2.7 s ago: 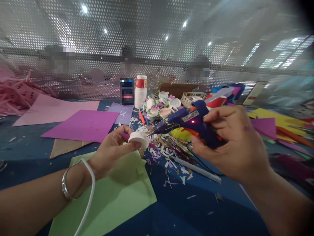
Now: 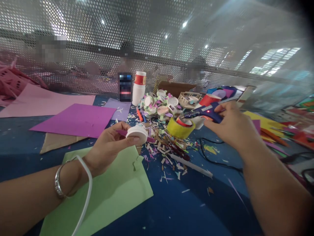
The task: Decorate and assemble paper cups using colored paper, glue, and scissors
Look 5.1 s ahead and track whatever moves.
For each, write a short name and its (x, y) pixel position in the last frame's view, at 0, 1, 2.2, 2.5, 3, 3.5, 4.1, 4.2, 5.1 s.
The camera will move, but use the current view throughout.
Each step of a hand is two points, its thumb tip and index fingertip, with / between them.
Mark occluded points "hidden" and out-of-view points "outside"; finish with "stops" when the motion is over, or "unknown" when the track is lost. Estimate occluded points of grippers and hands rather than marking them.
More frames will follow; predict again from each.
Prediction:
blue hot glue gun: (205, 113) (196, 120) stops
white cup base with purple paper wings: (137, 135) (133, 129) (134, 143) (134, 147) (137, 154) (137, 156) (135, 150) (131, 141) (129, 136)
small green paper piece: hidden hidden hidden (147, 158) (147, 162) (146, 159) (145, 156) (142, 145) (140, 138)
left hand: (143, 137)/(133, 135) (137, 130)/(130, 129) unknown
right hand: (204, 120)/(216, 112) (143, 158)/(138, 157) (153, 148)/(155, 154) (148, 160)/(153, 163) (145, 166)/(153, 166) (144, 169)/(150, 167) (145, 161)/(149, 160) (147, 157)/(147, 158) (140, 166)/(138, 164)

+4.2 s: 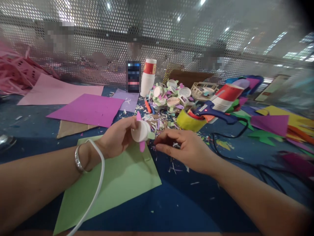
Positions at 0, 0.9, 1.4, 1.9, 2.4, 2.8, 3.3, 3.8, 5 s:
white cup base with purple paper wings: (140, 131) (138, 126) (138, 127) (138, 127) (143, 130) (146, 134) (149, 139) (149, 142) (151, 143)
small green paper piece: (152, 136) (150, 128) (150, 129) (149, 129) (153, 131) hidden hidden hidden hidden
small green paper piece: hidden hidden hidden (151, 154) (157, 145) (163, 136) (161, 137) stops
left hand: (140, 129)/(140, 129) (134, 125)/(133, 127) (134, 125)/(133, 129) (135, 125)/(134, 128) (143, 132)/(141, 130) (148, 138)/(145, 133) (149, 144)/(147, 140) (151, 145)/(149, 143) (150, 145)/(148, 143)
right hand: (156, 148)/(156, 148) (149, 156)/(147, 154) (150, 155)/(152, 157) (152, 153)/(152, 158) (159, 144)/(161, 150) (165, 136)/(169, 143) (162, 137)/(165, 143) stops

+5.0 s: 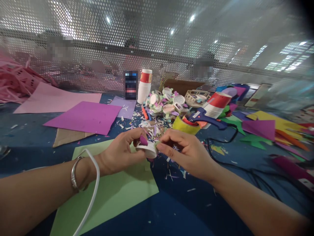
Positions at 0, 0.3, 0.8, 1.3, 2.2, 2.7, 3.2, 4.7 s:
white cup base with purple paper wings: (147, 150) (147, 151) (147, 151) (146, 140) (144, 134) (144, 133) (143, 136) (172, 92)
small green paper piece: hidden hidden hidden (150, 129) (143, 122) (143, 122) hidden hidden
small green paper piece: (157, 146) (157, 146) (157, 147) (155, 139) (152, 126) (150, 126) (150, 128) hidden
left hand: (146, 152)/(145, 150) (145, 153)/(146, 152) (145, 154)/(145, 151) (148, 144)/(142, 139) (148, 135)/(139, 133) (148, 134)/(140, 133) (149, 138)/(147, 136) (142, 130)/(141, 130)
right hand: (157, 145)/(160, 150) (157, 146)/(161, 152) (157, 145)/(161, 152) (164, 135)/(163, 136) (161, 138)/(163, 144) (161, 137)/(163, 144) (165, 133)/(164, 135) (177, 97)/(175, 98)

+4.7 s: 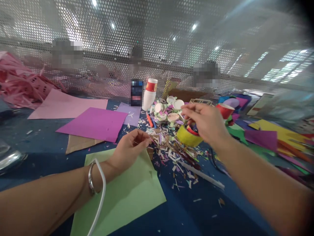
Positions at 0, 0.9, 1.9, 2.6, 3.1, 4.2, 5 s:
light green paper sheet: (120, 193) (120, 193) (120, 193) (120, 193) (120, 193) (113, 182) (89, 150)
left hand: (151, 140)/(149, 140) (156, 147)/(155, 149) (150, 143)/(148, 136) (144, 162)/(148, 160) (142, 145)/(141, 147) (140, 141)/(135, 143) (115, 124)/(115, 124)
right hand: (183, 110)/(181, 110) (162, 144)/(159, 142) (154, 165)/(153, 164) (162, 169)/(162, 172) (161, 162)/(164, 165) (167, 155)/(164, 157) (179, 132)/(177, 135)

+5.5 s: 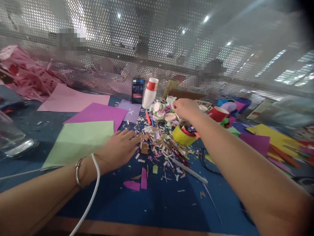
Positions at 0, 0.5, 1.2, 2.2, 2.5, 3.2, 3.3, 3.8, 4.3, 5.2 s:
white cup base with purple paper wings: (175, 105) (173, 102) (144, 164) (149, 161) stops
white pen: (190, 171) (190, 171) hidden (190, 168) (187, 159) (174, 155) (172, 155) (178, 149) (178, 147) (166, 156)
left hand: (137, 146)/(140, 144) (132, 133)/(134, 131) (141, 148)/(140, 145) (144, 165)/(154, 151) (146, 168)/(154, 151) (150, 168)/(155, 147) (150, 168)/(154, 147) (149, 169)/(153, 146) (149, 169)/(152, 155) (149, 169)/(150, 150)
right hand: (177, 108)/(175, 109) (175, 104)/(175, 105) (174, 161)/(177, 164) (191, 168)/(192, 168) (183, 157)/(183, 156) (167, 153)/(166, 153) (164, 154)/(163, 153) (174, 148)/(171, 145) (174, 146)/(172, 146) (161, 156)/(159, 154)

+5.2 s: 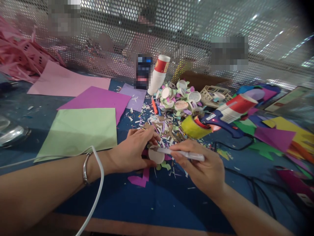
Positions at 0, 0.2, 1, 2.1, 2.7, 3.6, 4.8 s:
white pen: (179, 153) (180, 154) (182, 158) (176, 146) (181, 147) (179, 149) (186, 149)
right hand: (173, 153)/(170, 151) (174, 152)/(172, 152) (172, 152)/(173, 160) (170, 138)/(167, 146) (176, 137)/(173, 148) (173, 141)/(170, 148) (180, 139)/(179, 151)

